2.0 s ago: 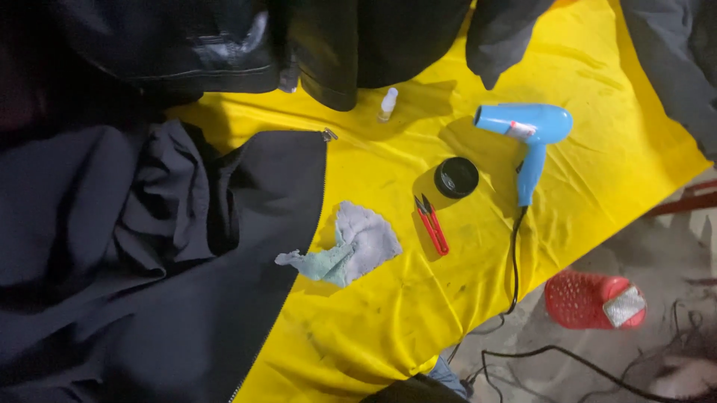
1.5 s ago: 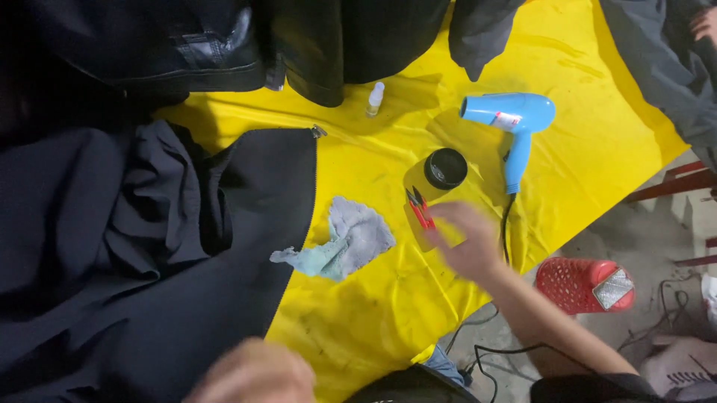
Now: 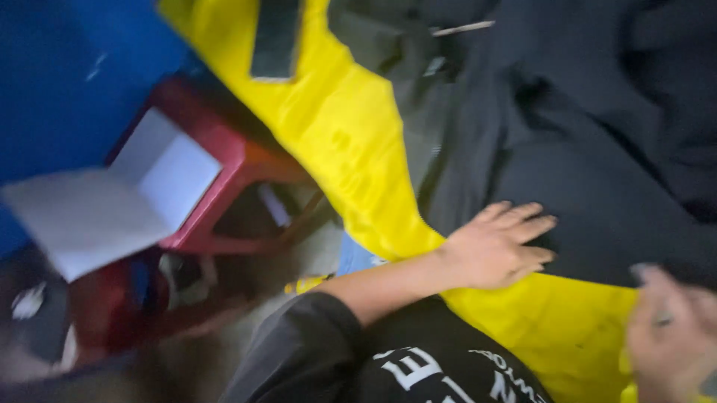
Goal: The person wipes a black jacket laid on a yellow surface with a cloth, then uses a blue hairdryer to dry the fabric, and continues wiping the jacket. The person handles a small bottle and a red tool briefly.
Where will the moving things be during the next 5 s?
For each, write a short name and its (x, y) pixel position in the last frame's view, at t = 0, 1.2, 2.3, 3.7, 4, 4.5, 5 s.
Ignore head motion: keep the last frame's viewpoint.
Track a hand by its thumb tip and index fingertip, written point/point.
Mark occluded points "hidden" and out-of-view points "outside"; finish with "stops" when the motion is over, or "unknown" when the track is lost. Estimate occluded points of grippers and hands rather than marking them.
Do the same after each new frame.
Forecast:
grey wiping cloth: (661, 313) outside outside (709, 343) outside outside outside
black zip jacket: (583, 112) (591, 90) (607, 105) (576, 95) (580, 95) (582, 90) (575, 91)
left hand: (538, 270)/(551, 259) (516, 260)/(539, 251) (556, 275)/(581, 252) (548, 263)/(571, 236) (551, 263)/(572, 236) (549, 266)/(571, 235) (556, 266)/(573, 236)
right hand: (648, 286)/(646, 271) (701, 296)/(702, 292) outside (602, 277)/(603, 277) outside outside (714, 278)/(716, 283)

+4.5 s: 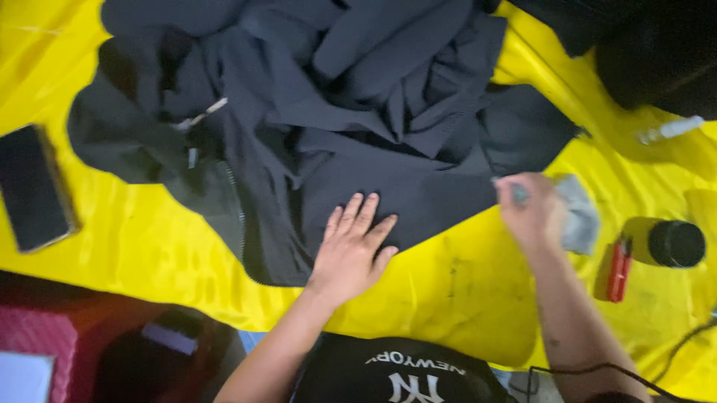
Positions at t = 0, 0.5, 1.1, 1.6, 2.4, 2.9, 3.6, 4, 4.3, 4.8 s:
grey wiping cloth: (574, 213) (571, 212) (592, 220) (555, 234) (553, 234) (555, 222) (561, 210) (532, 199) (513, 215) (561, 224)
black zip jacket: (325, 118) (321, 121) (325, 121) (312, 129) (311, 123) (304, 125) (299, 123) (296, 124) (297, 124) (305, 117)
left hand: (395, 251)/(395, 219) (397, 249)/(397, 219) (382, 259)/(381, 223) (376, 256)/(380, 237) (445, 228)/(450, 199) (446, 227)/(450, 199) (441, 223)/(423, 178) (441, 226)/(415, 172) (439, 225)/(414, 172) (433, 220)/(415, 173)
right hand: (497, 187)/(502, 185) (495, 189)/(500, 190) (514, 189)/(518, 187) (474, 217)/(477, 213) (476, 212)/(477, 211) (478, 190)/(482, 188) (480, 171)/(488, 170) (455, 169)/(457, 167) (437, 194)/(440, 192) (485, 194)/(487, 194)

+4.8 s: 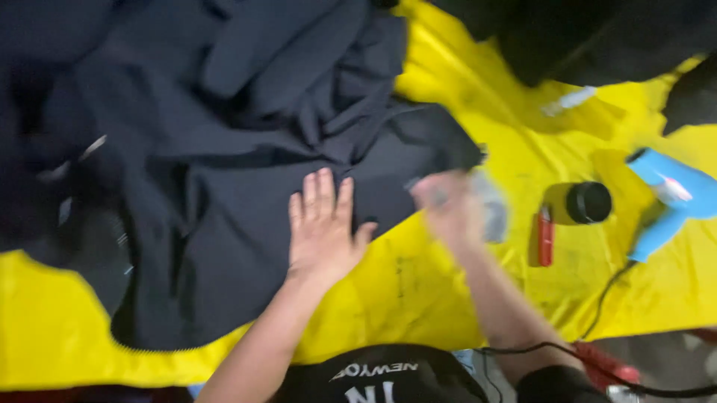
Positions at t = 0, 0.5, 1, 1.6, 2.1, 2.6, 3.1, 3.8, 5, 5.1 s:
grey wiping cloth: (490, 207) (510, 197) (527, 201) (545, 200) (511, 197) (493, 205) (456, 221) (469, 210) (474, 201) (492, 197)
black zip jacket: (213, 140) (218, 124) (216, 138) (214, 137) (214, 139) (212, 139) (217, 141) (219, 139) (224, 138) (225, 139)
left hand: (371, 225)/(346, 180) (364, 225)/(347, 183) (369, 220)/(351, 181) (369, 220)/(351, 182) (369, 221)/(352, 183) (362, 229)/(352, 188) (342, 243)/(326, 195) (347, 256)/(326, 196) stops
right hand: (418, 189)/(420, 188) (433, 180)/(433, 180) (455, 179)/(455, 175) (472, 171)/(471, 168) (440, 184)/(440, 182) (421, 190)/(422, 188) (379, 225)/(379, 218) (395, 213)/(395, 206) (397, 200)/(398, 194) (416, 179)/(419, 177)

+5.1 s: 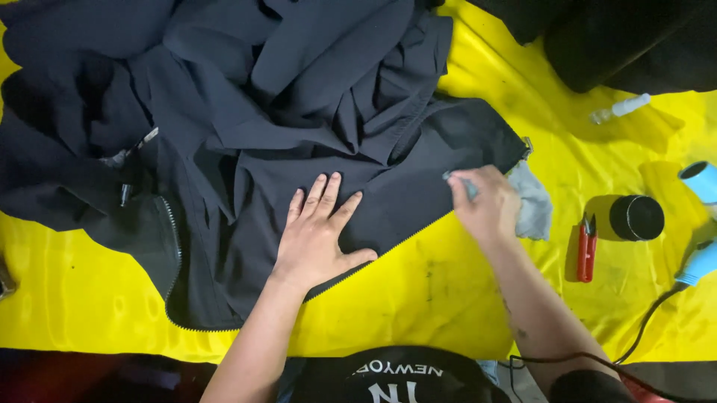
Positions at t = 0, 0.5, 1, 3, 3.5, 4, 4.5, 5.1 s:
grey wiping cloth: (529, 204) (511, 212) (510, 218) (556, 222) (542, 228) (499, 230) (496, 245) (502, 240)
black zip jacket: (263, 134) (268, 142) (268, 142) (268, 142) (268, 142) (268, 142) (272, 150) (262, 144)
left hand: (377, 255)/(360, 195) (347, 262)/(336, 226) outside outside outside (47, 360)/(26, 335) (390, 261)/(385, 230) (390, 263)/(382, 224)
right hand: (448, 182)/(452, 179) (439, 202)/(440, 196) (440, 212)/(439, 205) (489, 195)/(493, 190) (468, 214)/(473, 206) (423, 240)/(426, 233) (417, 254)/(414, 249) (424, 247)/(421, 240)

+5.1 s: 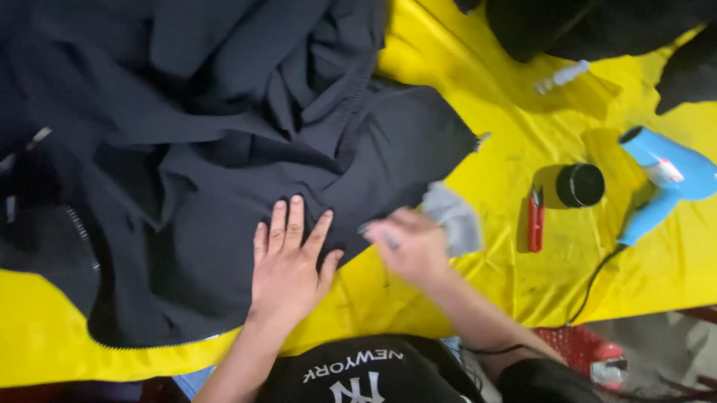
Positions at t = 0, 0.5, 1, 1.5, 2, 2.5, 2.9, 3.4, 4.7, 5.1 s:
grey wiping cloth: (451, 219) (435, 226) (444, 212) (478, 196) (456, 191) (439, 185) (455, 181) (466, 203) (513, 190) (466, 214)
left hand: (341, 253)/(329, 213) (334, 254)/(314, 210) (342, 256)/(350, 222) (374, 228)/(361, 179) (370, 228)/(355, 177) (371, 229)/(351, 175) (370, 229)/(350, 173) (370, 230)/(364, 184) (358, 217)/(359, 189) (290, 188)/(298, 168)
right hand: (376, 233)/(372, 226) (354, 246)/(352, 241) (372, 224)/(369, 221) (405, 188)/(404, 184) (382, 193)/(382, 185) (367, 179)/(367, 177) (383, 169)/(382, 166) (394, 205)/(393, 200) (441, 164)/(441, 162) (395, 210)/(393, 206)

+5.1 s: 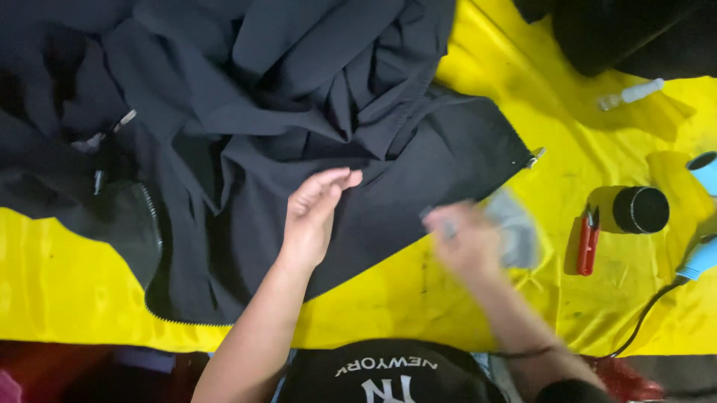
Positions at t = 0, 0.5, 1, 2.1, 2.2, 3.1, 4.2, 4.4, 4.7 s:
grey wiping cloth: (512, 229) (475, 237) (468, 251) (460, 247) (467, 246) (494, 231) (512, 219) (498, 220) (533, 208)
black zip jacket: (247, 123) (243, 124) (260, 126) (258, 127) (263, 128) (259, 123) (250, 116) stops
left hand: (340, 188)/(348, 170) (328, 186)/(335, 174) (365, 253)/(363, 217) (361, 247)/(361, 215) (362, 247)/(361, 214) (366, 249)/(362, 215) (372, 251)/(363, 215) stops
right hand: (437, 219)/(435, 214) (400, 243)/(397, 239) (399, 258)/(398, 254) (388, 257)/(390, 253) (390, 257)/(391, 252) (407, 229)/(405, 228) (430, 208)/(428, 208) (414, 217)/(413, 218) (447, 193)/(446, 191)

